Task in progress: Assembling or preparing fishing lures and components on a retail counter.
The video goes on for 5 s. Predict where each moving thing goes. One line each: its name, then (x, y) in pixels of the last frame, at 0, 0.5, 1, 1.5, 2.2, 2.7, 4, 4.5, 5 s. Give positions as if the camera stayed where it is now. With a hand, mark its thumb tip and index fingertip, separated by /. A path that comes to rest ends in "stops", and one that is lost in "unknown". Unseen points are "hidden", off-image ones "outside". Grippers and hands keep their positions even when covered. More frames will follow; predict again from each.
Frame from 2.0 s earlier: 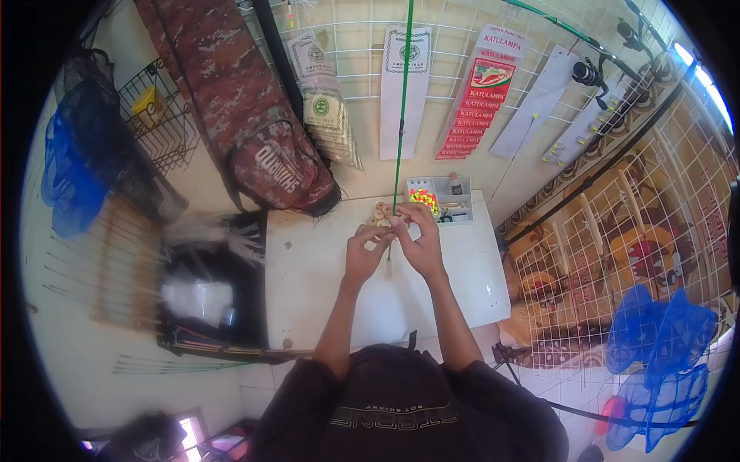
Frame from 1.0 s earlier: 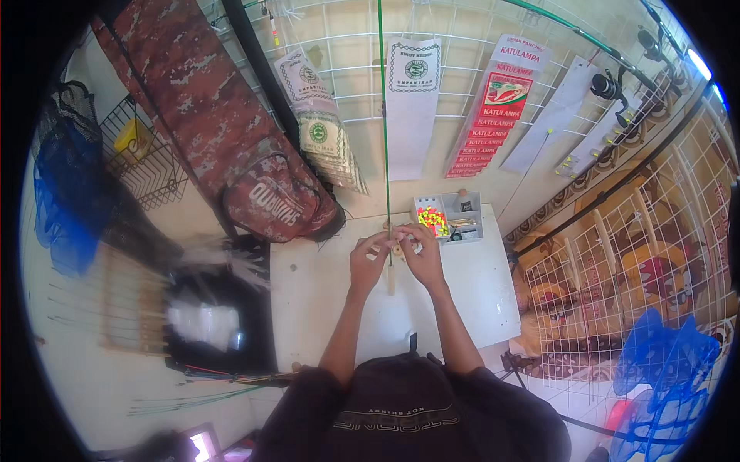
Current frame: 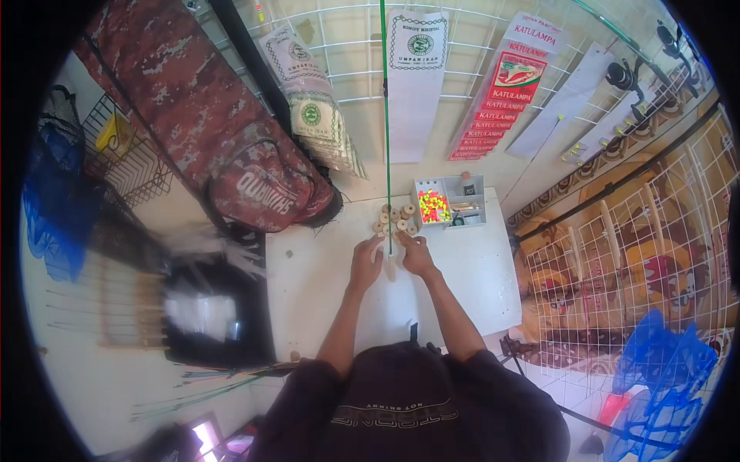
wooden spool of fishing line: (412, 231) (407, 232) (409, 247) (399, 268) (388, 277) (386, 275) (385, 266) (384, 263) (373, 258)
thin rubber band: hidden hidden hidden hidden hidden hidden (389, 263) (391, 260) (404, 255)
left hand: (378, 250)/(380, 240) (374, 257)/(375, 246) (375, 267)/(376, 259) (396, 279)/(389, 264) (390, 283)/(386, 268) (389, 281)/(384, 267) (389, 274)/(384, 253) (383, 270)/(385, 253) (374, 264)/(372, 249)
right hand: (404, 254)/(393, 233) (400, 251)/(391, 236) (407, 256)/(404, 244) (407, 274)/(406, 259) (400, 283)/(400, 276) (398, 279)/(398, 273) (397, 263)/(396, 259) (398, 259)/(397, 256) (407, 257)/(405, 253)

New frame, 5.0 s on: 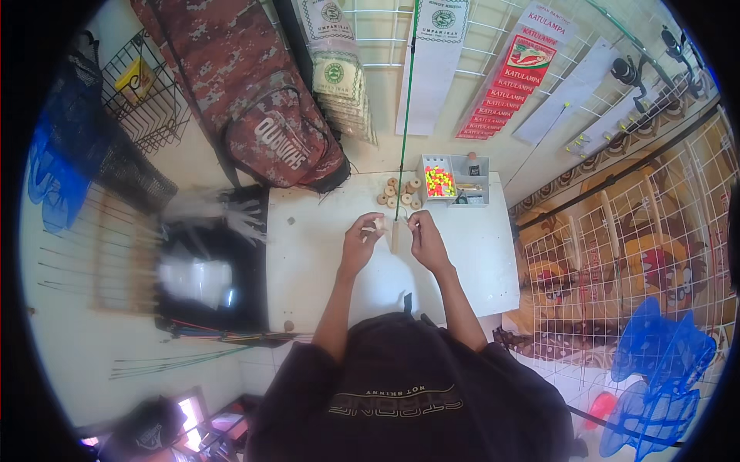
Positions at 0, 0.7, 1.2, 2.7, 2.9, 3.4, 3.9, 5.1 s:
wooden spool of fishing line: (380, 225) (392, 234) (411, 244) (417, 239) (411, 241) (400, 242) (396, 242) (367, 226)
left hand: (381, 232)/(380, 216) (397, 243)/(393, 228) (411, 252)/(408, 239) (417, 249)/(412, 235) (412, 251)/(406, 235) (402, 253)/(395, 236) (396, 251)/(393, 232) (371, 233)/(364, 220)
right hand: (414, 227)/(413, 223) (431, 236)/(431, 231) (424, 241)/(421, 224) (429, 247)/(425, 218) (417, 247)/(415, 228) (413, 242)/(413, 228) (409, 240)/(408, 221) (440, 222)/(437, 221)

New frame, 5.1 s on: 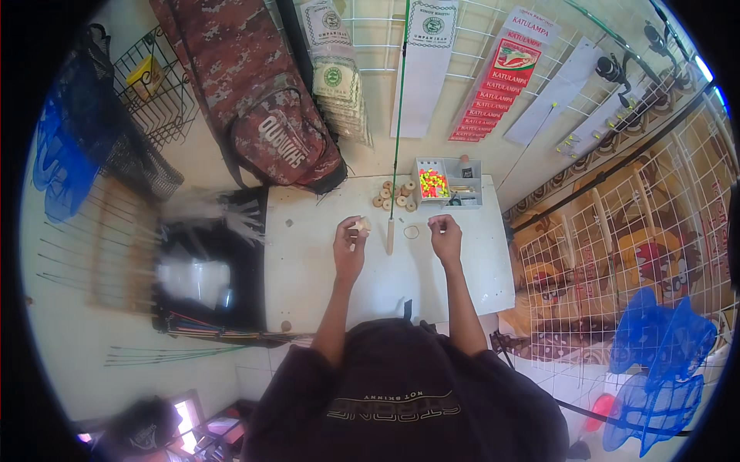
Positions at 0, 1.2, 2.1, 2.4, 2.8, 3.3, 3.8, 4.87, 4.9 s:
wooden spool of fishing line: (363, 225) (389, 238) (372, 230) (360, 229) (364, 237) (405, 237) (426, 231) (423, 221) (422, 221)
left hand: (366, 232)/(359, 219) (385, 249)/(381, 231) (371, 237)/(367, 222) (361, 234)/(356, 223) (367, 242)/(363, 231) (405, 243)/(405, 231) (426, 238)/(426, 226) (426, 226)/(426, 214) (426, 227)/(426, 215)
right hand: (434, 222)/(431, 221) (401, 239)/(391, 229) (418, 227)/(414, 221) (433, 219)/(430, 215) (475, 199)/(475, 196) (454, 234)/(451, 213) (441, 233)/(435, 225) (484, 211)/(482, 208) (483, 212)/(480, 209)

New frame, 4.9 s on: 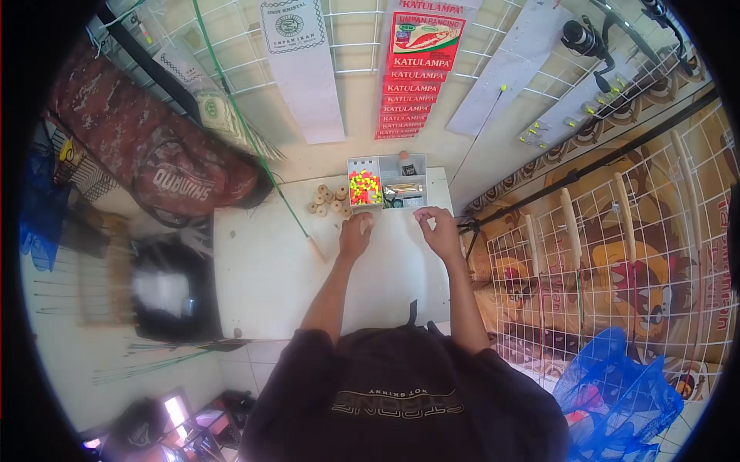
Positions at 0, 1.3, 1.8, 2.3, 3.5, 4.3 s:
left hand: (370, 229)/(369, 216) (366, 233)/(363, 219) (373, 232)/(373, 215) (370, 227)/(367, 212) (358, 230)/(355, 217) (360, 235)/(355, 222)
right hand: (422, 217)/(419, 214) (417, 215)/(416, 204) (381, 236)/(379, 206) (397, 215)/(392, 213) (399, 221)/(397, 219) (404, 227)/(399, 220)

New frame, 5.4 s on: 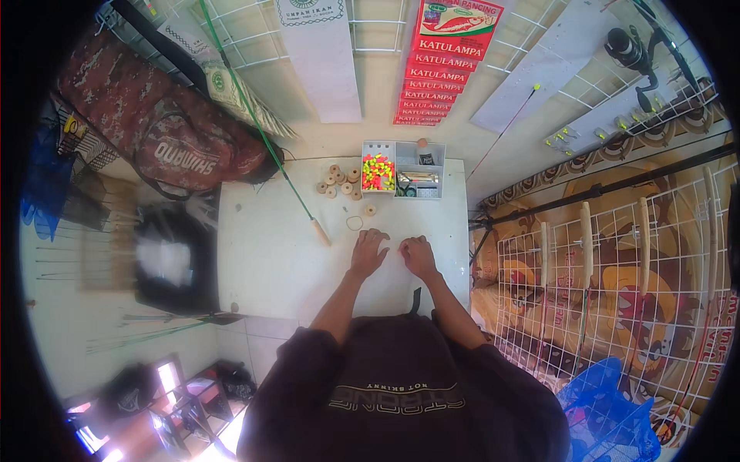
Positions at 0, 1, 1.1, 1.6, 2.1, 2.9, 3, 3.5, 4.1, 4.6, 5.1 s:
left hand: (386, 251)/(387, 239) (392, 205)/(393, 205) (384, 200)/(386, 201) (380, 219)/(378, 196) (381, 228)/(385, 210) (363, 215)/(363, 212) (375, 219)/(373, 209) (387, 224)/(386, 207) (371, 216)/(372, 208) (372, 211)/(375, 206) (359, 210)/(357, 206)
right hand: (402, 252)/(401, 250) (404, 226)/(401, 224) (405, 226)/(402, 224) (394, 223)/(391, 221) (390, 226)/(386, 225) (401, 213)/(401, 214) (401, 210)/(402, 212) (395, 217)/(393, 216) (403, 218)/(402, 217) (403, 218)/(402, 217) (414, 215)/(414, 216)

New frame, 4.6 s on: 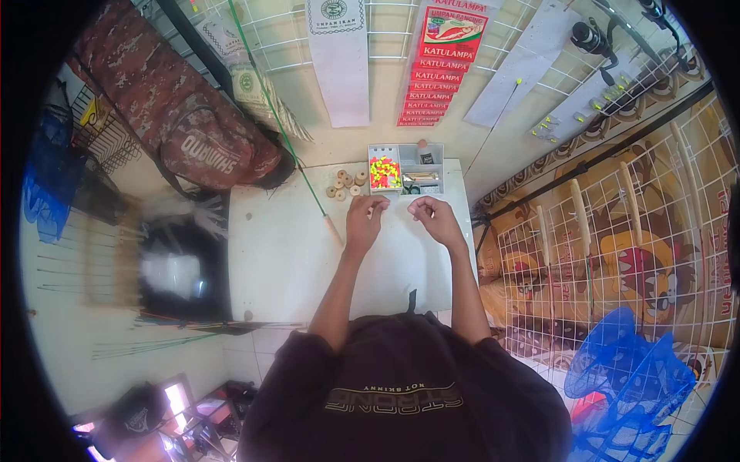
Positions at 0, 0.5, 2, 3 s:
left hand: (384, 206)/(385, 201) (370, 208)/(368, 205) (373, 200)/(371, 197) (389, 207)/(389, 201)
right hand: (412, 210)/(411, 210) (423, 206)/(422, 208) (417, 193)/(409, 185) (393, 195)/(390, 189)

